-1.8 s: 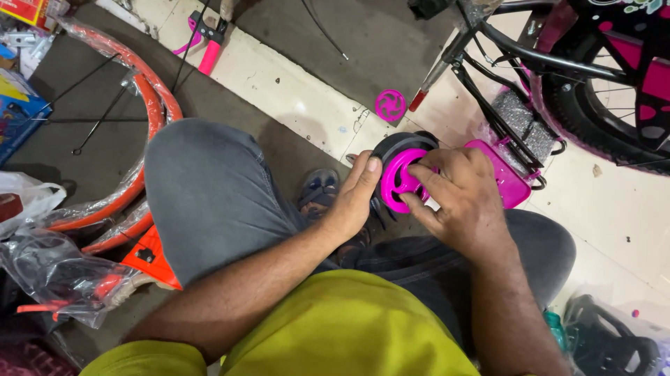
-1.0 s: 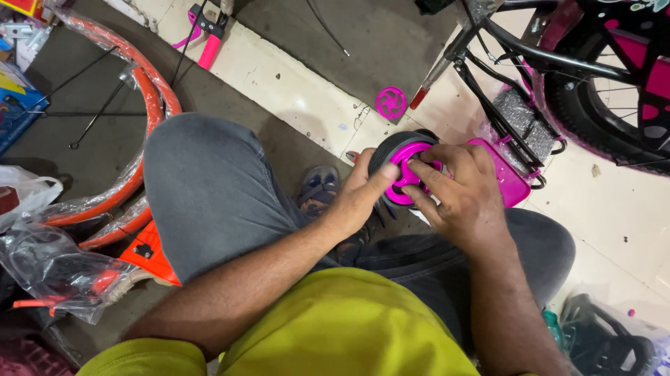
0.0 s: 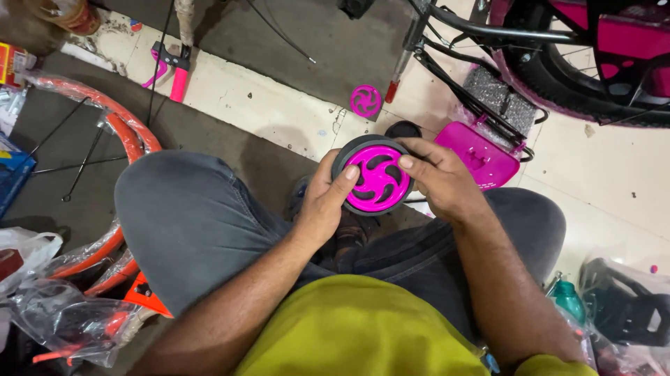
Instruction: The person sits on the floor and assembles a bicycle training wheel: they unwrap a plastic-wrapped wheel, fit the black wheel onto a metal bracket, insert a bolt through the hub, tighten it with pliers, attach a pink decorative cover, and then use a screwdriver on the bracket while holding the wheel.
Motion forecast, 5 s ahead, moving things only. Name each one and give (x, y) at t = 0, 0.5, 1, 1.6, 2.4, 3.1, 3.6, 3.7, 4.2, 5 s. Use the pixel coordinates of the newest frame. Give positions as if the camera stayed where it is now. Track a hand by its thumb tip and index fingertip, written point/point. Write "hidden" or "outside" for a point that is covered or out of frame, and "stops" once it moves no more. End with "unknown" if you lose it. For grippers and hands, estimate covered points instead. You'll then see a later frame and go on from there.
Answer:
pink wheel cover: (376, 178) (382, 175) (366, 166) (357, 166) (309, 121) (241, 127) (261, 123) stops
black training wheel with bracket: (373, 173) (379, 169) (365, 163) (353, 161) (309, 126) (243, 132) (262, 126) stops
black metal bracket with axle: hidden hidden hidden hidden hidden (376, 189) (376, 189) (376, 189) (371, 182) (303, 164)
left hand: (353, 168)/(362, 157) (358, 169)/(362, 155) (343, 158)/(350, 150) (345, 156)/(341, 143) (285, 141)/(294, 121) (354, 194)/(343, 165) (334, 188)/(328, 165) (332, 182)/(326, 160) (319, 171)/(315, 154) (293, 156)/(299, 166)
right hand: (403, 159)/(388, 144) (399, 161)/(386, 147) (387, 168)/(382, 141) (368, 182)/(369, 147) (350, 190)/(346, 189) (280, 187)/(283, 177) (289, 172)/(291, 167) (307, 161)/(307, 158) (372, 194)/(378, 190) (354, 127)/(357, 124)

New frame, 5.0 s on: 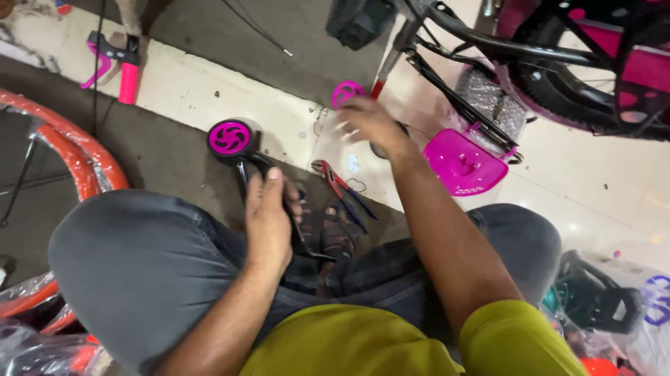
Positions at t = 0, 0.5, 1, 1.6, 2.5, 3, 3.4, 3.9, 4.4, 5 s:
black metal bracket with axle: (289, 214) (305, 161) (325, 209) (364, 182) (369, 181) (371, 181) (365, 179) (368, 177) (387, 195) (381, 196)
black plastic wheel: (388, 141) (383, 135) (392, 134) (431, 135) (428, 127) (428, 130) (427, 132) (424, 133) (426, 139) (424, 141)
left hand: (270, 171)/(278, 180) (318, 180)/(334, 181) (328, 175)/(337, 155) (335, 167)/(327, 156) (353, 175)/(335, 146) (355, 175)/(337, 144) (352, 174)/(329, 142) (353, 173)/(335, 141) (362, 180)/(351, 150) (359, 178)/(348, 144)
right hand: (337, 121)/(341, 115) (367, 151)/(395, 113) (388, 149)/(382, 109) (498, 123)/(433, 96) (488, 120)/(425, 96) (488, 122)/(423, 100) (486, 124)/(419, 101) (489, 128)/(419, 102) (491, 152)/(414, 93) (478, 174)/(416, 84)

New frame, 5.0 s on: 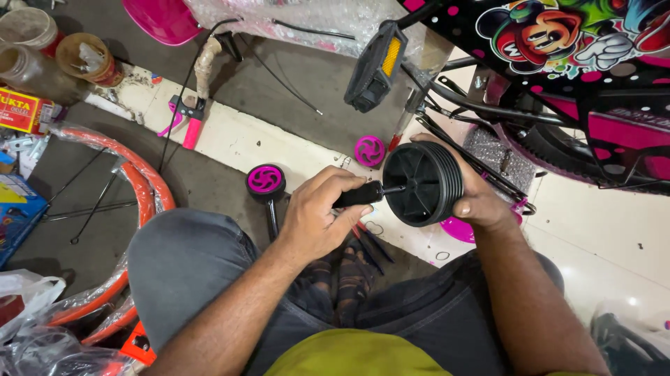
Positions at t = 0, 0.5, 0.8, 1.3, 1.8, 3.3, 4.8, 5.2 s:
black metal bracket with axle: (360, 194) (359, 196) (360, 196) (359, 195) (358, 193) (354, 194) (355, 207) (360, 206)
black plastic wheel: (421, 184) (424, 178) (412, 185) (421, 181) (418, 180) (414, 190) (414, 200) (415, 201)
left hand: (369, 211)/(360, 183) (367, 212)/(360, 184) (367, 211)/(363, 183) (368, 210)/(360, 183) (366, 208)/(360, 180) (361, 209)/(355, 181) (360, 223)/(355, 190) (363, 221)/(358, 189)
right hand: (461, 208)/(417, 142) (469, 185)/(407, 142) (460, 162)/(389, 154) (465, 152)/(398, 152) (469, 156)/(397, 146) (437, 236)/(431, 138) (438, 251)/(425, 149) (440, 252)/(426, 151)

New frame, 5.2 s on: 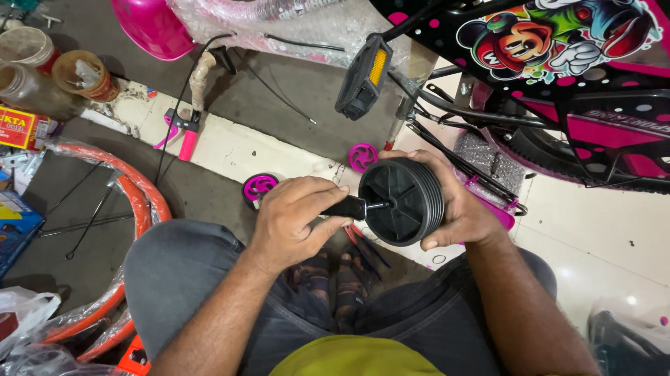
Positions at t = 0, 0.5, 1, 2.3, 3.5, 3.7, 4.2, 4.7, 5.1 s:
black metal bracket with axle: (347, 208) (353, 205) (348, 201) (307, 266) (282, 227) (282, 227) (287, 236) (304, 254) (302, 262)
black plastic wheel: (400, 202) (399, 198) (395, 194) (360, 186) (280, 154) (279, 153) (292, 154) (341, 178) (348, 183)
small metal washer: hidden hidden hidden hidden hidden hidden (348, 193) (410, 168) (387, 176)
left hand: (350, 224)/(344, 192) (351, 223)/(347, 192) (348, 218)/(342, 190) (337, 192)/(352, 203) (265, 171)/(285, 173) (266, 169)/(285, 171) (279, 170)/(294, 170) (323, 194)/(336, 190) (332, 200)/(342, 195)
right hand: (425, 250)/(408, 153) (418, 247)/(406, 156) (402, 253)/(410, 157) (388, 179)/(389, 200) (332, 202)/(330, 199) (328, 199)/(325, 193) (345, 194)/(345, 189) (412, 167)/(411, 157) (391, 177)/(392, 171)

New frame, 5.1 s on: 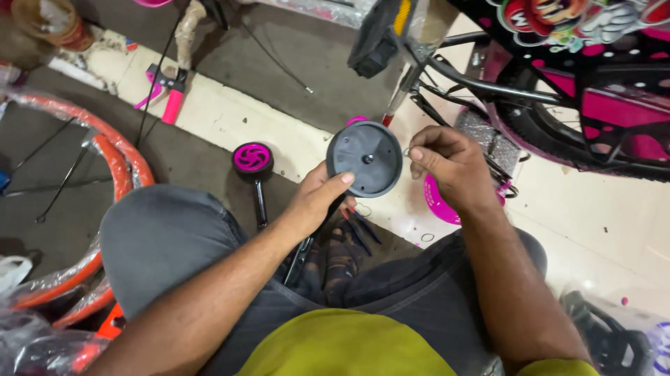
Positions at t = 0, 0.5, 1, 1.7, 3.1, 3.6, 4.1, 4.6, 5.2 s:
black metal bracket with axle: (311, 238) (313, 240) (313, 240) (301, 249) (302, 248) (299, 251) (298, 253) stops
small metal washer: (408, 153) (397, 153) (401, 151) (370, 158) (371, 158) (371, 159) (372, 161) stops
small metal washer: hidden hidden hidden hidden (405, 145) (389, 153) (384, 158) (382, 160) (381, 163)
left hand: (347, 175)/(355, 171) (354, 184)/(364, 180) (371, 202)/(364, 171) (364, 194)/(362, 166) (364, 188)/(361, 167) (363, 189)/(362, 168) (365, 192)/(363, 170) stops
right hand: (413, 154)/(414, 148) (399, 156)/(408, 150) (403, 155)/(412, 150) (375, 172)/(380, 164) (412, 146)/(413, 136) (399, 153)/(402, 146) (394, 157)/(400, 152) (391, 159)/(397, 155) (389, 164)/(394, 159)

